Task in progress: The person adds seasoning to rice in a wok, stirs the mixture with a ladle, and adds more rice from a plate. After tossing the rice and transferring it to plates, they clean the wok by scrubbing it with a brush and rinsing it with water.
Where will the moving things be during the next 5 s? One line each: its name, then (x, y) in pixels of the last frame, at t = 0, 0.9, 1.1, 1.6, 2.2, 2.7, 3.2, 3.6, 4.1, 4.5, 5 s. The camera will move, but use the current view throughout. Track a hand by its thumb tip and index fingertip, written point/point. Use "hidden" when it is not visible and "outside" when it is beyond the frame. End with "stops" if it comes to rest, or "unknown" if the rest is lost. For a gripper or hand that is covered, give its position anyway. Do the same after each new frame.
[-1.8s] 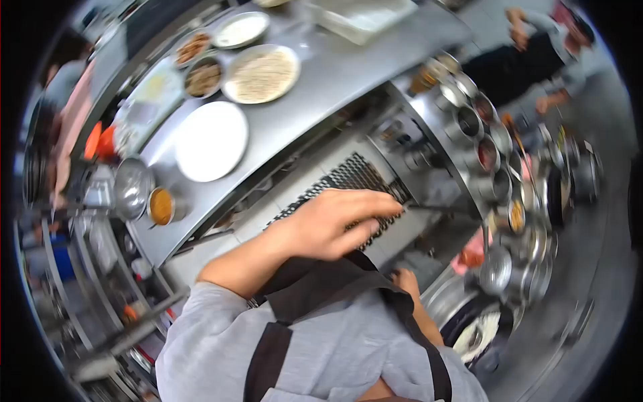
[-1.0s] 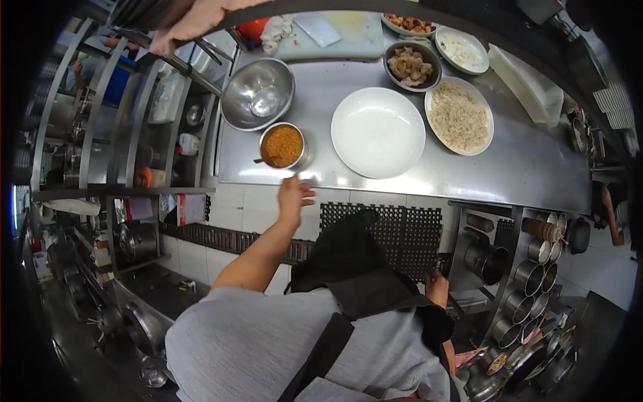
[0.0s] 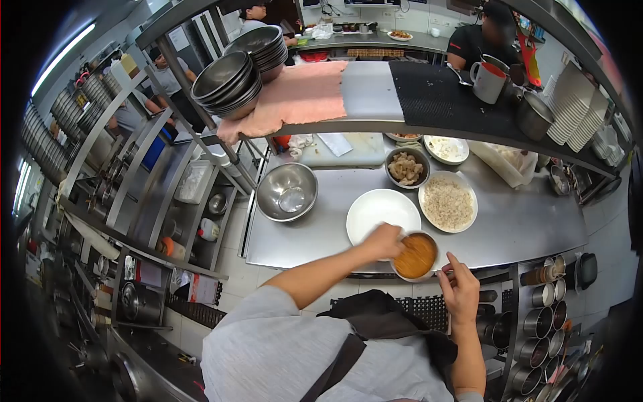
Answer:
small steel pot of orange seasoning: (414, 255) (466, 288) (489, 304) outside outside outside outside outside outside outside outside
small metal spoon: (404, 244) (485, 300) (500, 311) outside hidden hidden hidden hidden outside outside hidden
left hand: (399, 245)/(396, 239) (459, 274)/(455, 270) (487, 290)/(484, 285) outside outside unknown
right hand: (442, 274)/(447, 259) (490, 291)/(491, 288) (500, 320)/(500, 317) outside unknown

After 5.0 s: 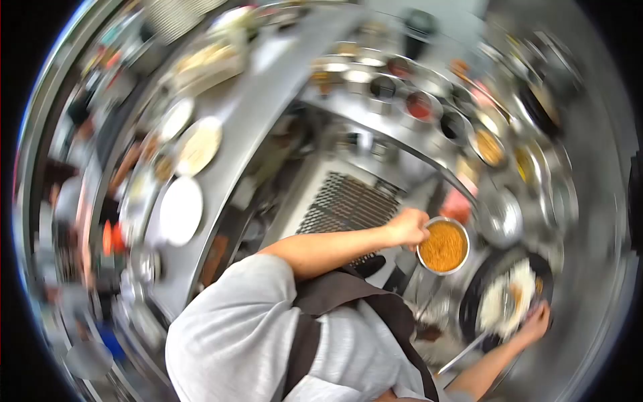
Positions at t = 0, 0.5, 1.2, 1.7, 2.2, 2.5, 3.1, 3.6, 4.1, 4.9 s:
small steel pot of orange seasoning: (443, 246) (234, 230) (159, 304) (145, 359) (111, 386) outside outside outside outside hidden
small metal spoon: (537, 294) (241, 224) (173, 307) (155, 362) (117, 393) hidden hidden hidden hidden hidden
left hand: (425, 233)/(423, 236) (238, 222)/(238, 219) (172, 312)/(174, 315) (156, 367)/(156, 369) (118, 394)/(118, 394) outside outside outside outside (178, 340)/(182, 340)
right hand: (542, 305)/(543, 300) (242, 222)/(245, 220) (183, 264)/(183, 261) (176, 303)/(179, 300) (174, 312)/(172, 307) (171, 311)/(168, 307) (166, 307)/(164, 307) (167, 307)/(166, 306) (167, 307)/(166, 306) (178, 312)/(180, 308)

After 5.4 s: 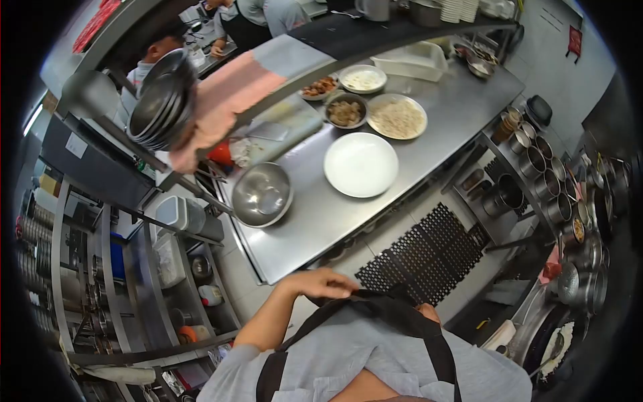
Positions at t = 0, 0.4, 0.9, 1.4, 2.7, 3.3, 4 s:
long steel ladle with wooden handle: (522, 367) (522, 367) hidden hidden (547, 361) (559, 344) (526, 380)
small red cloth: (552, 269) (552, 269) (552, 269) (552, 269) (550, 271) (576, 269) (560, 319)
left hand: (348, 298)/(356, 289) (445, 294)/(447, 282) (484, 231)/(483, 229) (493, 192)/(489, 192) (552, 273)/(549, 271) (576, 271)/(572, 274) (557, 326)/(554, 326)
right hand: (409, 310)/(415, 314) (462, 306)/(464, 313) (574, 177)/(578, 168) (538, 144)/(541, 141) (535, 363)/(540, 369) (547, 357)/(557, 357) (521, 384)/(525, 390)

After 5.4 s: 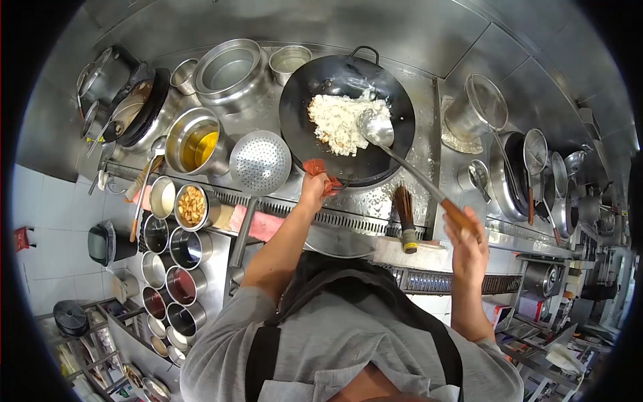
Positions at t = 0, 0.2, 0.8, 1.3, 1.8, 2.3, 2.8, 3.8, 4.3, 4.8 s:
long steel ladle with wooden handle: (414, 173) (405, 128) (363, 58) (383, 86) (374, 75) (361, 68) (386, 80) (369, 87) (395, 79) (363, 90)
right hand: (461, 231)/(463, 211) (443, 123)/(449, 129) (403, 31)/(410, 37) (412, 50)/(414, 61) (393, 40)/(402, 48) (411, 9)/(419, 22) (421, 40)/(428, 47) (425, 28)/(431, 37) (456, 40)/(463, 51) (372, 73)/(379, 82)

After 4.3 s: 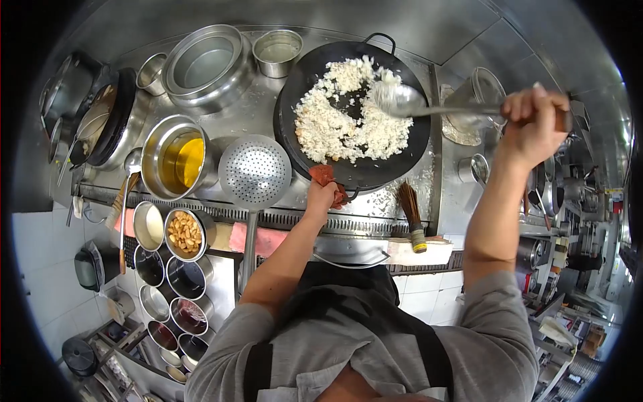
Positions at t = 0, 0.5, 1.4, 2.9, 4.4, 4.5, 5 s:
long steel ladle with wooden handle: (457, 110) (417, 117) (489, 155) (392, 144) (391, 132) (397, 129) (385, 187)
black wok: (354, 115) (352, 117) (356, 190) (364, 129) stops
small red cloth: (329, 184) (328, 182) (333, 274) (332, 191) (328, 185) stops
left hand: (335, 187)/(335, 180) (334, 187)/(336, 181) (340, 276)/(340, 269) (340, 190)/(344, 190) (337, 188)/(336, 182) stops
right hand: (536, 89)/(540, 104) (431, 97)/(438, 109) (576, 99)/(574, 114) (408, 204)/(411, 180) (403, 177)/(400, 162) (407, 176)/(407, 160) (420, 243)/(421, 219)

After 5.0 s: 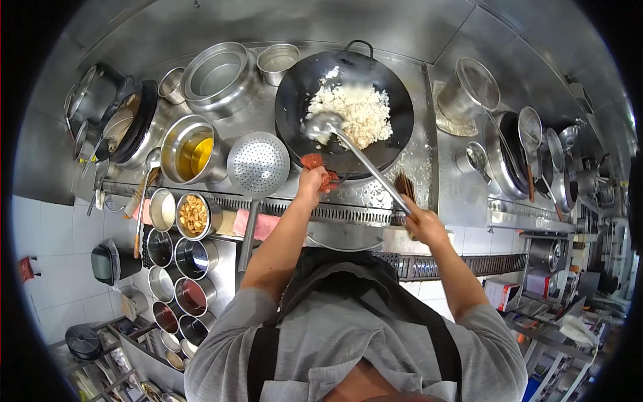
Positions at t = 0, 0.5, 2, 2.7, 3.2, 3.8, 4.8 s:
long steel ladle with wooden handle: (368, 166) (411, 203) (431, 152) (404, 153) (356, 137) (409, 202) (406, 194)
black wok: (344, 114) (346, 131) (348, 118) (347, 116) (344, 114) (343, 134) (348, 126)
small red cloth: (318, 170) (321, 196) (318, 175) (317, 171) (318, 172) (321, 198) (324, 182)
left hand: (325, 171)/(327, 169) (329, 195)/(328, 194) (327, 176)/(330, 175) (325, 173)/(328, 171) (323, 173)/(328, 172) (329, 195)/(327, 195) (330, 182)/(331, 184)
right hand: (407, 220)/(405, 196) (459, 262)/(458, 241) (465, 204)/(463, 184) (432, 209)/(434, 190) (387, 187)/(387, 166) (459, 261)/(458, 242) (449, 250)/(450, 227)

